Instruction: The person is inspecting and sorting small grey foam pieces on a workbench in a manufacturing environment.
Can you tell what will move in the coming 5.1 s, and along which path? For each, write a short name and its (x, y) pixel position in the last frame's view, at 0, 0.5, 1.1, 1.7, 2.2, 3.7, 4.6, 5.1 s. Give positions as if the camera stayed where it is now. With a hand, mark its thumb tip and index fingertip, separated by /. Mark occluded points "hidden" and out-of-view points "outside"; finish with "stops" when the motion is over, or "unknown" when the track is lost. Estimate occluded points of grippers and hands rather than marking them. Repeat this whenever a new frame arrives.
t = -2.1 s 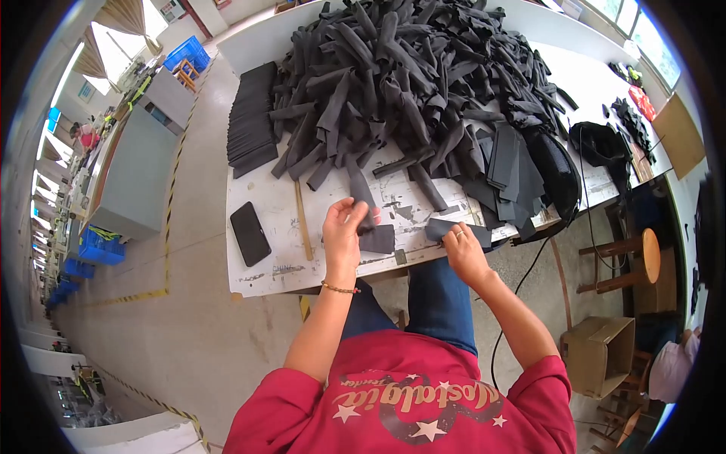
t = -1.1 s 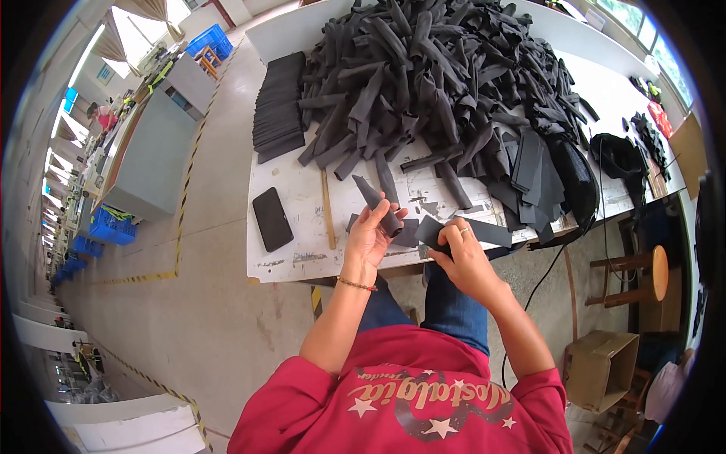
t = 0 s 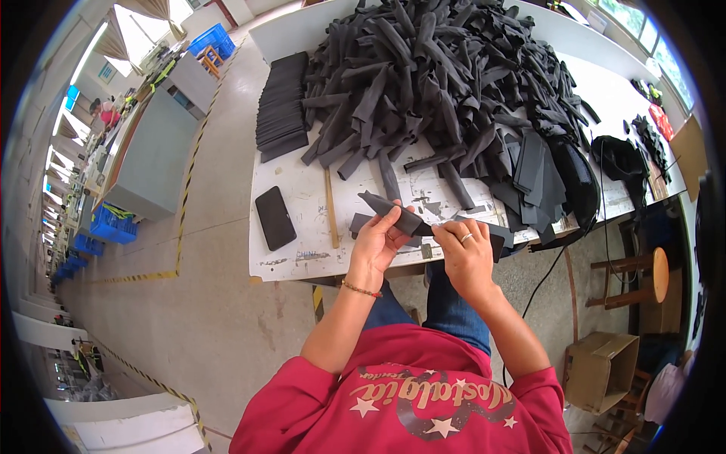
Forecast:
grey fabric sleeve: (391, 213) (368, 213) (369, 220) (364, 221) (365, 220) (371, 222) (346, 211) (382, 212)
flat dark grey insert strip: (454, 236) (421, 239) hidden hidden hidden hidden hidden hidden
left hand: (396, 209)/(397, 203) (403, 210)/(415, 201) (404, 213)/(424, 209) (380, 208)/(398, 196) (383, 208)/(401, 197) (365, 201)/(379, 194) (321, 194)/(337, 179) (365, 216)/(376, 215)
right hand: (441, 240)/(437, 229) (418, 252)/(426, 228) (420, 256)/(422, 244) (423, 249)/(431, 244) (421, 247)/(428, 242) (423, 250)/(429, 244) (442, 215)/(437, 216) (412, 234)/(415, 224)

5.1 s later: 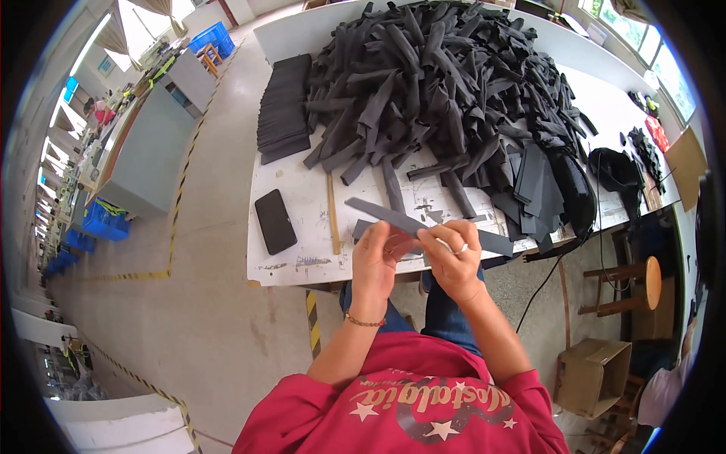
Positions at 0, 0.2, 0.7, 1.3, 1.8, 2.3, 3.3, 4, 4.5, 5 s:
grey fabric sleeve: (391, 218) (387, 213) (394, 241) (384, 249) stops
grey fabric sleeve: (392, 185) (392, 185) (392, 185) (389, 197) (367, 184) (391, 216) (402, 230) (407, 226) (336, 220) (375, 228)
flat dark grey insert strip: (490, 242) (490, 242) (490, 242) (469, 241) (474, 239) hidden hidden hidden (430, 257) (423, 273)
left hand: (372, 222)/(382, 221) (385, 220)/(391, 222) (366, 232)/(366, 234) (393, 190)/(389, 196) (362, 181)/(367, 185) (408, 209)/(411, 215) (428, 219)/(431, 224) (428, 233)/(433, 218) (342, 206)/(349, 199) (383, 227)/(388, 217)
right hand: (420, 241)/(424, 232) (424, 248)/(438, 219) (427, 245)/(428, 242) (476, 259)/(477, 247) (488, 244)/(489, 242) (487, 242)/(487, 231) (446, 228)/(442, 218) (428, 249)/(444, 249) (432, 254)/(442, 223) (419, 277)/(422, 248)

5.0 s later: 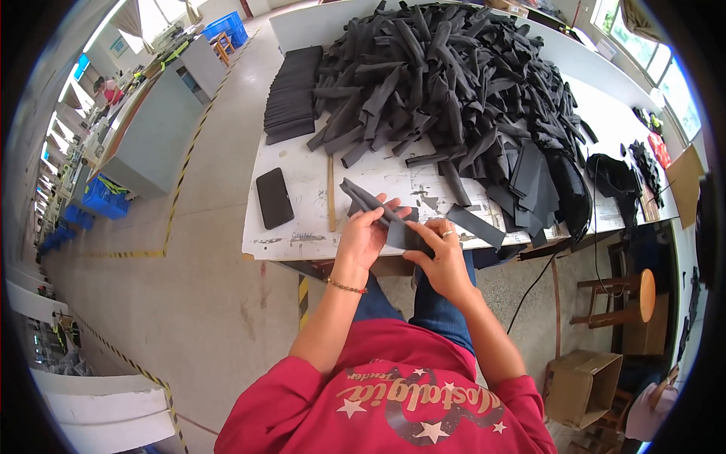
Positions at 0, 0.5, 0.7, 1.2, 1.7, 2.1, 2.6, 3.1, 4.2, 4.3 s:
flat dark grey insert strip: (413, 238) (430, 233) (425, 237) (442, 229) (413, 235) hidden hidden hidden hidden hidden
left hand: (378, 205)/(384, 197) (377, 205)/(375, 190) (374, 199)/(374, 194) (385, 206)/(383, 196) (394, 201)/(407, 195) (406, 205)/(425, 200) (372, 186)/(391, 177) (382, 200)/(403, 192) (364, 193)/(391, 181) (351, 193)/(377, 180)
right hand: (411, 256)/(415, 226) (428, 251)/(434, 222) (425, 254)/(428, 226) (427, 236)/(427, 219) (405, 246)/(417, 219) (411, 251)/(418, 232) (428, 246)/(432, 236) (413, 235)/(415, 231) (412, 206)/(405, 210) (412, 208)/(412, 213)

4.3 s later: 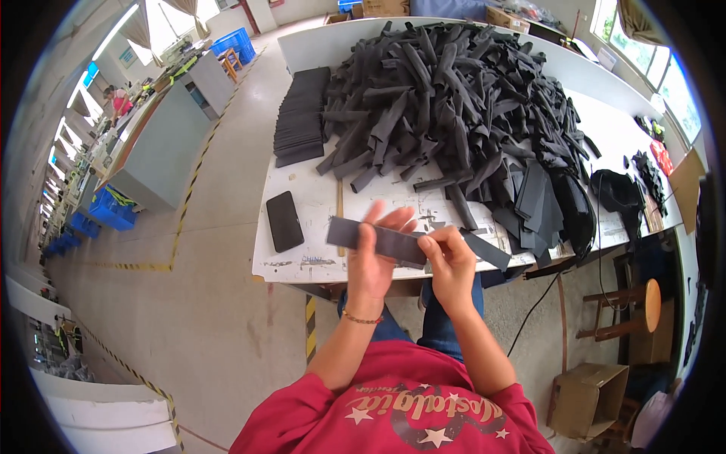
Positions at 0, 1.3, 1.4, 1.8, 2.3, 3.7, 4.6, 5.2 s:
grey fabric sleeve: (379, 241) (390, 243) (389, 242) (388, 231) (384, 224) (382, 236) stops
grey fabric sleeve: (440, 183) (440, 183) (440, 183) (440, 183) (440, 183) (403, 190) (392, 222) (378, 224)
flat dark grey insert strip: (485, 250) (485, 250) (485, 250) (485, 250) (485, 250) (515, 214) (443, 262) (437, 265)
left hand: (361, 223)/(387, 210) (394, 248)/(378, 204) (391, 268)/(399, 228) (386, 255)/(391, 218) (378, 254)/(375, 227) (399, 183)/(385, 173) (400, 235)/(409, 231) (381, 223)/(390, 217)
right hand: (420, 236)/(421, 241) (419, 256)/(426, 257) (416, 258)/(428, 249) (418, 258)/(430, 232) (407, 250)/(418, 226) (511, 228)/(524, 202) (429, 254)/(432, 250) (431, 280)/(442, 249)

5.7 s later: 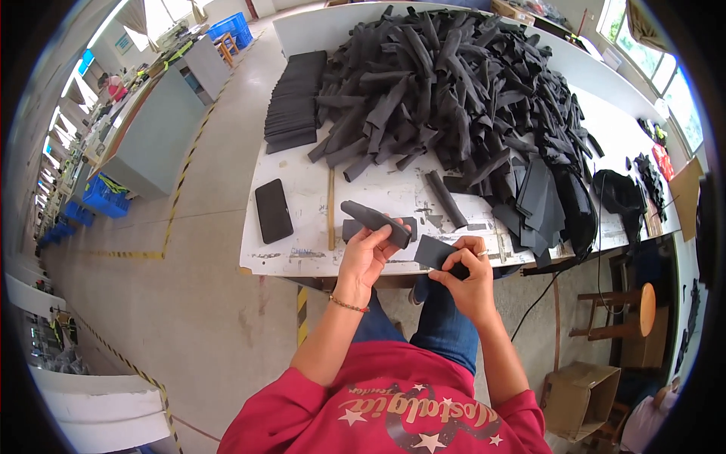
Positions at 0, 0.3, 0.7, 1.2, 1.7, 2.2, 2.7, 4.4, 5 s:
grey fabric sleeve: (377, 222) (378, 222) (386, 224) (396, 225) (399, 228) (389, 232) (383, 237) (384, 247) (384, 189)
flat dark grey insert strip: (442, 257) (443, 256) (445, 257) (463, 253) (467, 254) (430, 273) hidden hidden hidden
left hand: (385, 225)/(389, 217) (383, 222)/(389, 216) (391, 227)/(397, 218) (401, 229)/(408, 218) (417, 239)/(414, 221) (425, 238)/(439, 237) (411, 233)/(425, 227) (342, 225)/(354, 220) (353, 172)/(355, 175)
right hand: (434, 277)/(450, 264) (436, 272)/(451, 245) (437, 268)/(439, 248) (449, 258)/(448, 248) (445, 260)/(446, 242) (420, 276)/(430, 257) (428, 277)/(434, 263) (423, 249)/(427, 246) (413, 186)/(415, 188)

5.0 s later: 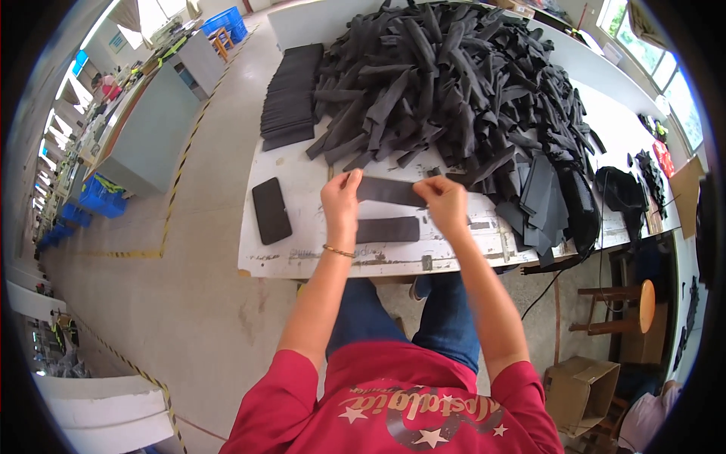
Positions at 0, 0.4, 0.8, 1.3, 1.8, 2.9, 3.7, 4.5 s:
grey fabric sleeve: (436, 174) (449, 193) (450, 209) (419, 203) (393, 209) (396, 214) (402, 217) (380, 224)
flat dark grey insert strip: hidden hidden (547, 176) (536, 181) (459, 246) (455, 253) (473, 249) (431, 257)
left hand: (355, 170)/(357, 173) (432, 191)/(429, 199) (449, 207)/(459, 207) (424, 212)/(425, 204) (399, 203)/(405, 200) (402, 207)/(409, 205) (417, 220)/(422, 210) (404, 216)/(418, 218)
right hand: (417, 186)/(419, 187) (458, 217)/(464, 216) (540, 178)/(553, 184) (542, 194)/(546, 192) (459, 267)/(472, 258) (452, 270)/(462, 251) (446, 251)/(456, 230) (419, 258)/(425, 244)

